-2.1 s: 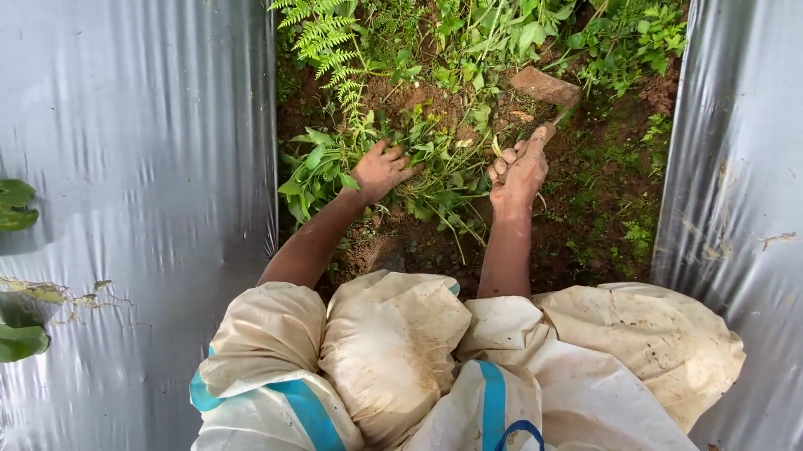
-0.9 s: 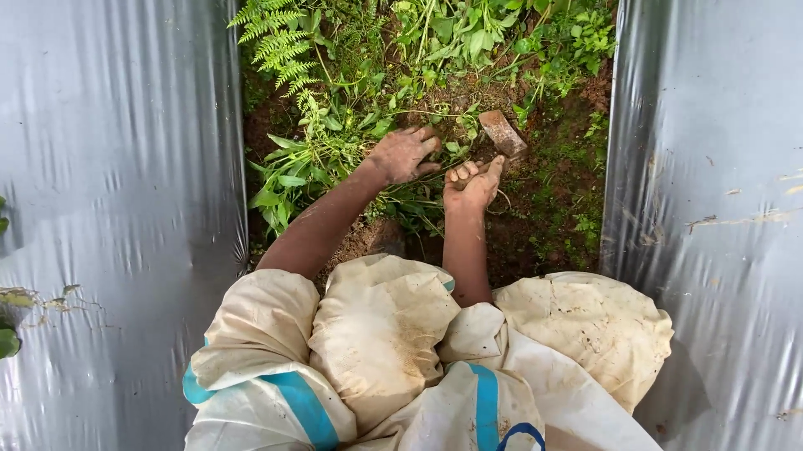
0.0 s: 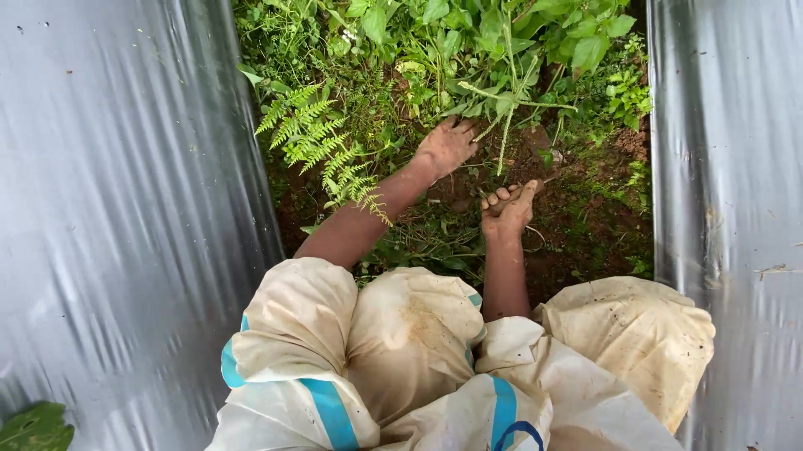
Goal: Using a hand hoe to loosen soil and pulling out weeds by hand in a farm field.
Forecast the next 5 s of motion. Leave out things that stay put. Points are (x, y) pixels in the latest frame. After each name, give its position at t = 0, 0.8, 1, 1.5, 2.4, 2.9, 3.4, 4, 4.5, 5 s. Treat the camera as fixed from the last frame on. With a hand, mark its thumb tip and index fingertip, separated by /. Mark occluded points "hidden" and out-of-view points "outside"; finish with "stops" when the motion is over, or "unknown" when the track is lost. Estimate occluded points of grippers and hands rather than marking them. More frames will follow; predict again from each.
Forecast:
hand hoe with wooden handle: (547, 173) (549, 177) (550, 178) (553, 162) (558, 179) (507, 171) (471, 166) (483, 160) (470, 159) (470, 159)
handful of leafy weeds: hidden (396, 71) (364, 149) (366, 159) (369, 154) (366, 150) (366, 156) (374, 155) (381, 169) (380, 179)
left hand: (454, 152)/(472, 149) (409, 122)/(430, 90) (382, 172)/(401, 150) (391, 184)/(392, 180) (393, 181)/(395, 171) (398, 179)/(398, 167) (394, 180)/(396, 169) (396, 184)/(393, 175) (397, 199)/(394, 195) (405, 215)/(407, 201)
right hand: (535, 183)/(512, 185) (530, 182)/(511, 189) (526, 189)/(510, 196) (512, 180)/(496, 184) (493, 184)/(487, 182) (475, 190)/(470, 192) (459, 193)/(460, 205) (462, 190)/(456, 202) (461, 184)/(455, 198) (465, 182)/(456, 195)

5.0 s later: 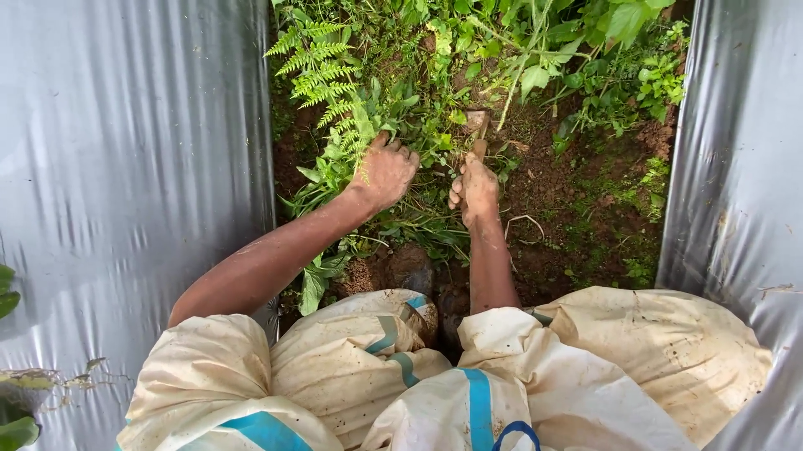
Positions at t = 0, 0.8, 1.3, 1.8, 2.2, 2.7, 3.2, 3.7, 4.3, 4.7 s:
hand hoe with wooden handle: (481, 134) (512, 119) (522, 121) (528, 135) (524, 139) (574, 128) (529, 135) (502, 136) (574, 134) (566, 135)
handful of leafy weeds: (380, 123) (350, 201) (336, 188) hidden hidden hidden hidden hidden hidden hidden
left hand: (402, 174)/(407, 162) (374, 216)/(385, 202) (420, 231)/(442, 180) (437, 119)/(470, 101) (426, 118)/(468, 101) (439, 114)/(463, 97) (431, 106)/(459, 100) (412, 115)/(447, 104) (416, 115)/(451, 87) (417, 111)/(454, 92)
right hand: (470, 157)/(459, 169) (504, 143)/(490, 157) (515, 147)/(497, 157) (508, 151)/(491, 163) (502, 154)/(487, 170) (533, 144)/(517, 151) (507, 154)/(493, 166) (488, 153)/(476, 167) (535, 149)/(520, 155) (515, 154)/(503, 163)

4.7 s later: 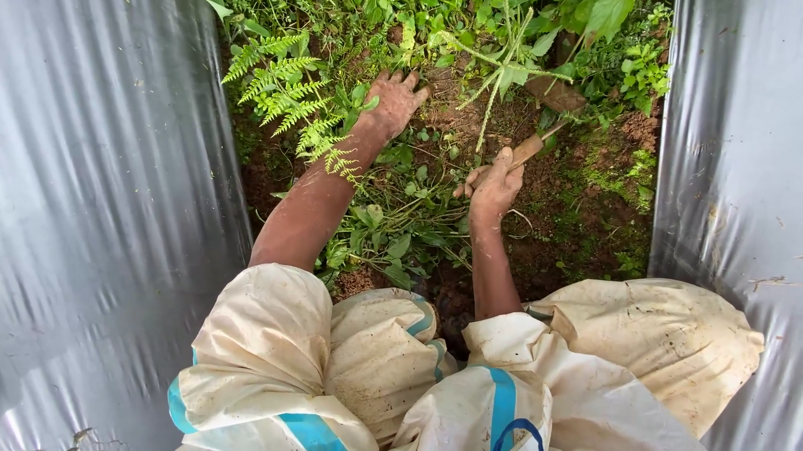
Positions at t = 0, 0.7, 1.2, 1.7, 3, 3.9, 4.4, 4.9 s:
hand hoe with wooden handle: (550, 132) (556, 120) (480, 135) (496, 120) (486, 78) (483, 86) (408, 142) (458, 80)
left hand: (392, 112)/(429, 88) (404, 114)/(426, 99) (404, 104)/(418, 92) (410, 101)/(418, 74) (406, 107)/(398, 114) (406, 185)/(394, 190) (411, 171)/(412, 110) (408, 160)/(388, 143)
right hand: (499, 155)/(488, 164) (506, 147)/(497, 154) (476, 166)/(477, 186) (491, 152)/(488, 173) (463, 98)/(454, 107) (459, 118)/(451, 129) (403, 169)/(409, 181) (447, 128)/(429, 131)

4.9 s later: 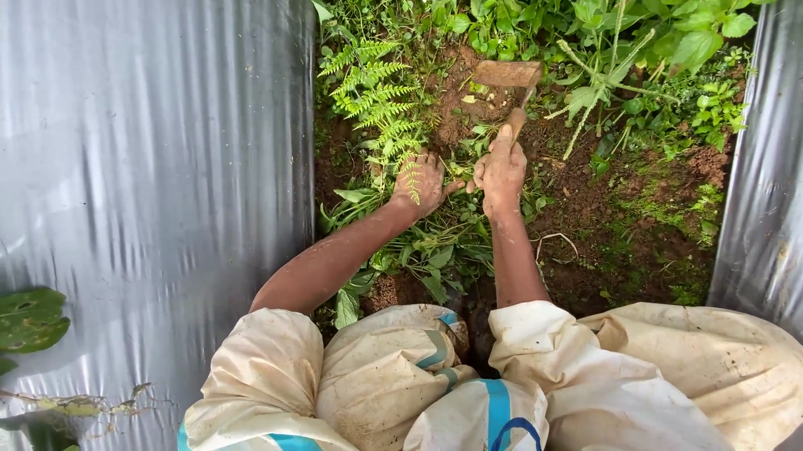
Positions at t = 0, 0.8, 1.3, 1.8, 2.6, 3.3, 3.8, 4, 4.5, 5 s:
hand hoe with wooden handle: (524, 100) (454, 136) (498, 89) (492, 130) (493, 75) (522, 67) (495, 123) (480, 143) (516, 85) (495, 144)
left hand: (459, 173)/(438, 155) (446, 191)/(441, 167) (450, 186)/(441, 171) (448, 184)/(446, 144) (461, 178)/(447, 134) (457, 183)/(446, 154) (456, 181)/(463, 135) (455, 182)/(461, 142) (455, 189)/(457, 153) (455, 189)/(461, 143)
right hand: (507, 144)/(490, 145) (459, 170)/(462, 195) (486, 126)/(475, 150) (491, 162)/(489, 185) (484, 108)/(479, 128) (507, 106)/(495, 128) (482, 158)/(479, 178) (478, 178)/(478, 200) (501, 115)/(492, 137) (496, 176)/(497, 200)

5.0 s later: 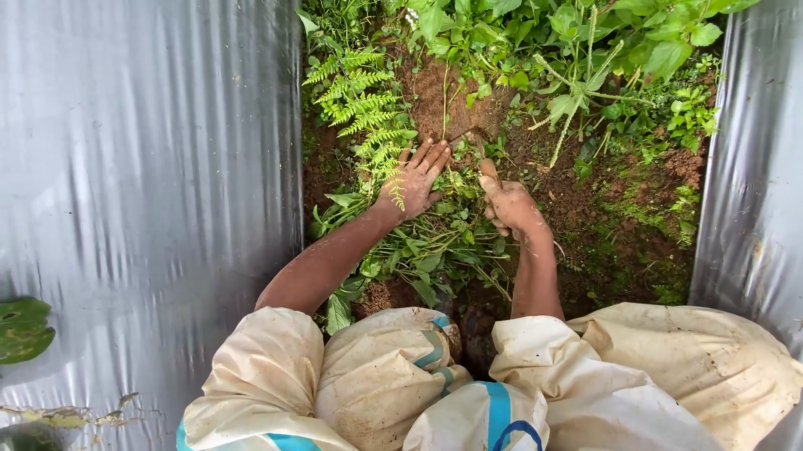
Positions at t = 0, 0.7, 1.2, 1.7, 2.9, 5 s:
hand hoe with wooden handle: (482, 150) (467, 152) (477, 142) (517, 137) (517, 139) (517, 152)
fern fronds: (360, 100) (360, 100) (360, 100) (363, 103) hidden (361, 165)
left hand: (445, 194)/(449, 150) (447, 194)/(449, 143) (454, 195)/(436, 151) (342, 107)/(378, 90) (358, 102)/(374, 123) (336, 103)/(334, 94)
right hand: (484, 182)/(486, 205) (467, 181)/(467, 202) (492, 166)/(483, 190) (520, 161)/(503, 184) (514, 162)/(499, 182) (499, 174)/(495, 173)

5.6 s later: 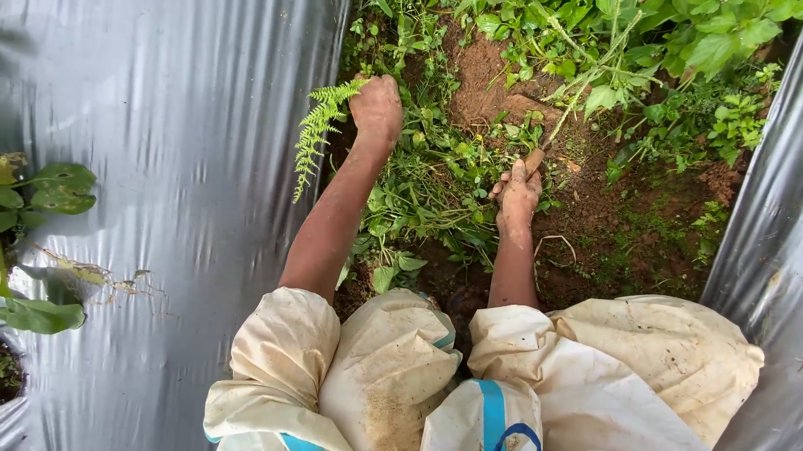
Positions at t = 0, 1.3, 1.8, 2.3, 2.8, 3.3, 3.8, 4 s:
hand hoe with wooden handle: (543, 139) (521, 4) (526, 21) (575, 129) (578, 137) (573, 140) (529, 49) (498, 62)
pile of pulled weeds: (424, 207) (424, 207) (399, 186) (433, 201) stops
left hand: (384, 105)/(384, 101) (396, 108)/(404, 127) (447, 155)/(445, 166) (451, 187)/(453, 164) (435, 109)/(436, 67) (443, 130)/(452, 123) (440, 138)/(451, 124) (446, 143)/(458, 135)
right hand: (520, 161)/(520, 165) (488, 43)/(474, 55) (502, 57)/(486, 70) (562, 148)/(545, 157) (552, 153)/(540, 163) (551, 157)/(538, 165) (491, 92)/(495, 89) (486, 86)/(481, 105)

